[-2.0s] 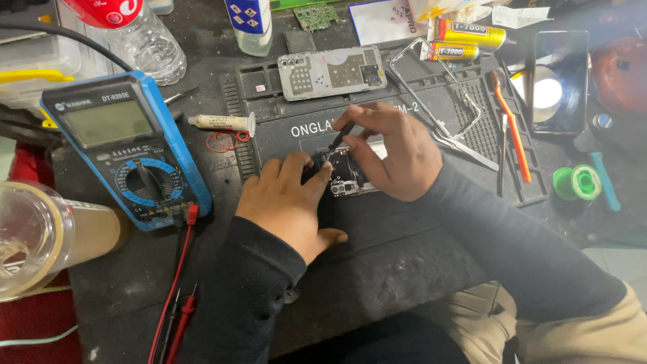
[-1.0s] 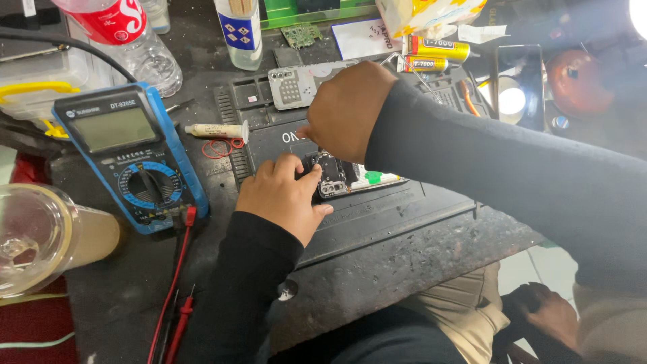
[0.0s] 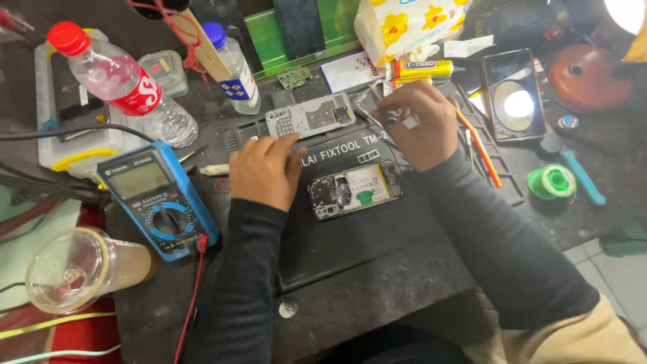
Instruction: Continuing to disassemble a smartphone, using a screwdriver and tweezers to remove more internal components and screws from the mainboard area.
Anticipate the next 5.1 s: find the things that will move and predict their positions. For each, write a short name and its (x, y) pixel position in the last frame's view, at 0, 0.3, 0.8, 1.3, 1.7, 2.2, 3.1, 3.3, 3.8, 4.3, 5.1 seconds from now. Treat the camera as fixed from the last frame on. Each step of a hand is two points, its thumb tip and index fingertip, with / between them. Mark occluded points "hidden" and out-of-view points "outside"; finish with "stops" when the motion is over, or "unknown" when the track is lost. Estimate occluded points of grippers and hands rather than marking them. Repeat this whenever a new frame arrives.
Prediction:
dark precision screwdriver: (396, 114) (377, 121) (389, 112) (379, 141) (369, 160) (364, 162) (317, 166) (317, 165) (313, 174) (315, 172) hidden
left hand: (304, 150)/(297, 139) (306, 136)/(306, 125) (305, 129)/(308, 125) (336, 177)/(329, 181) (335, 176)/(327, 182) (330, 174)/(325, 179) (315, 229)/(303, 188) (314, 228)/(303, 187) (317, 229)/(304, 189) stops
right hand: (379, 108)/(378, 103) (382, 117)/(378, 114) (376, 115)/(374, 106) (357, 167)/(418, 101) (350, 179)/(403, 126) (347, 175)/(390, 134) (316, 183)/(318, 144) (316, 183)/(318, 145) (315, 187)/(313, 150) (318, 185)/(320, 146) (286, 177)/(315, 172)

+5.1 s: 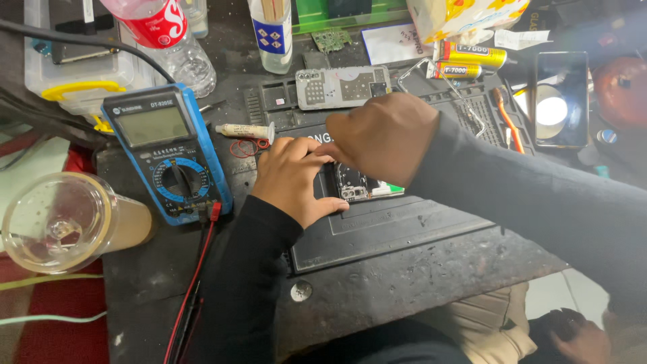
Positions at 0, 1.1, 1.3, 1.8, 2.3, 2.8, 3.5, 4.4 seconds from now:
dark precision screwdriver: hidden hidden hidden (449, 94) (474, 97) (466, 89) (458, 140) (440, 143)
left hand: (340, 209)/(329, 165) (343, 206)/(320, 175) (340, 206)/(325, 166) (348, 123)/(334, 96) (344, 106)/(334, 91) (365, 99)/(355, 100) (393, 159)/(378, 156) (383, 157)/(378, 151)
right hand: (327, 144)/(363, 143) (341, 146)/(347, 146) (346, 144)/(354, 148) (436, 99)/(446, 88) (453, 100)/(466, 91) (452, 106)/(477, 51) (418, 155)/(514, 115) (410, 155)/(490, 125)

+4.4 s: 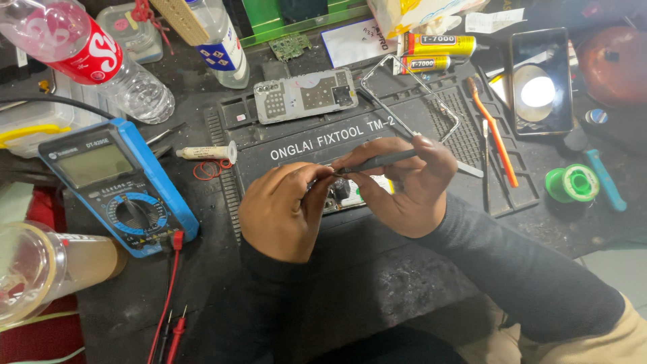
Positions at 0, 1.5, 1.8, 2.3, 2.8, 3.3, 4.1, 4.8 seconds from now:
dark precision screwdriver: (376, 162) (357, 148) (323, 164) (319, 167) (314, 172) (327, 163) (348, 147) (360, 159)
left hand: (331, 176)/(324, 169) (321, 202)/(287, 145) (316, 224)/(293, 173) (319, 225)/(296, 178) (317, 223)/(298, 178) (316, 226)/(295, 178) (310, 178)/(306, 176) (321, 179)/(307, 186)
right hand: (355, 173)/(414, 144) (339, 171)/(382, 114) (321, 181)/(329, 142) (316, 182)/(322, 145) (322, 174)/(321, 152) (318, 170)/(326, 170) (348, 152)/(348, 140) (336, 178)/(390, 132)

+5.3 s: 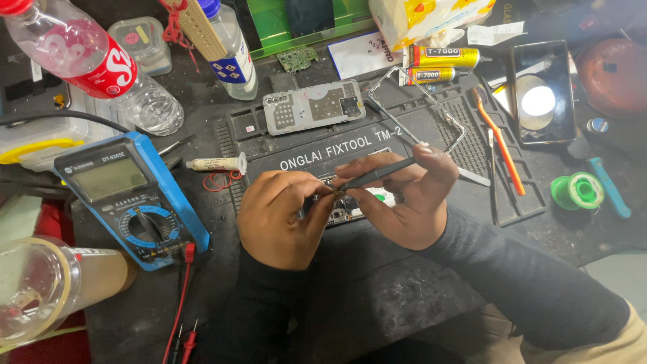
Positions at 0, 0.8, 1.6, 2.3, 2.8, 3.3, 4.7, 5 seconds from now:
dark precision screwdriver: (376, 174) (338, 173) (322, 182) hidden hidden hidden (435, 104) (420, 151)
left hand: (334, 188)/(323, 190) (332, 235)/(311, 183) (332, 233)/(309, 186) (328, 237)/(311, 194) (323, 235)/(309, 185) (329, 229)/(306, 175) (330, 148)/(323, 151) (352, 183)/(340, 186)
right hand: (352, 193)/(412, 158) (333, 192)/(343, 149) (318, 191)/(318, 171) (312, 177)/(355, 186) (337, 180)/(334, 173) (330, 182)/(343, 167) (447, 104)/(427, 78) (391, 169)/(461, 129)

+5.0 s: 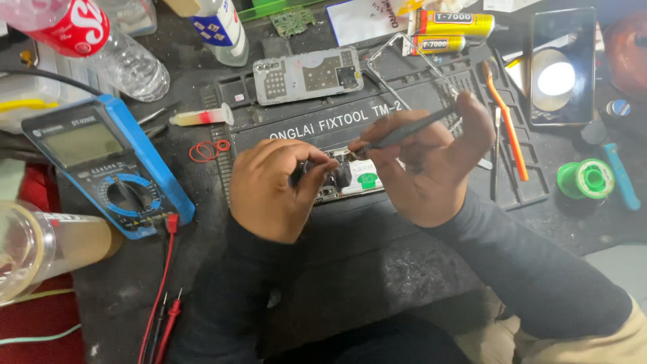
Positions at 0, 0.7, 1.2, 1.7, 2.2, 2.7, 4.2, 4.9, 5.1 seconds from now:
dark precision screwdriver: (406, 129) (378, 155) (373, 153) (473, 95) (469, 94) (494, 53) hidden hidden hidden
left hand: (337, 161)/(325, 164) (332, 165)/(323, 164) (332, 161)/(324, 153) (358, 211)/(330, 183) (327, 205)/(311, 178) (319, 205)/(307, 182) (345, 217)/(337, 179) (310, 213)/(294, 156) (310, 208)/(296, 158)
right hand: (377, 147)/(450, 105) (358, 161)/(409, 150) (354, 165)/(409, 149) (433, 99)/(554, 85) (434, 97)/(537, 67) (500, 51)/(580, 24) (511, 52)/(556, 54) (503, 68)/(473, 87) (488, 83)/(458, 100)

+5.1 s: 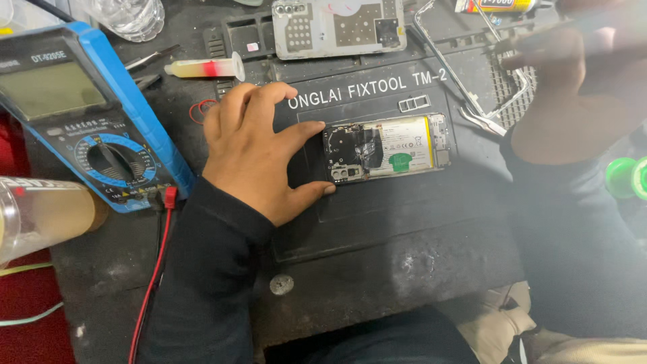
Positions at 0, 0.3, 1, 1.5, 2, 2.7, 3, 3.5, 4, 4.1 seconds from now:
dark precision screwdriver: hidden (490, 66) (444, 76) (458, 72) (458, 70) (458, 64) (448, 68) (393, 157) (385, 163) (383, 164)
right hand: (570, 53)/(525, 72) (464, 75)/(578, 20) (419, 93)/(513, 33) (431, 85)/(544, 23) (430, 82)/(551, 18) (437, 71)/(556, 4) (427, 79)/(535, 12) (375, 166)/(424, 137) (372, 172)/(410, 137) (370, 170)/(411, 144)

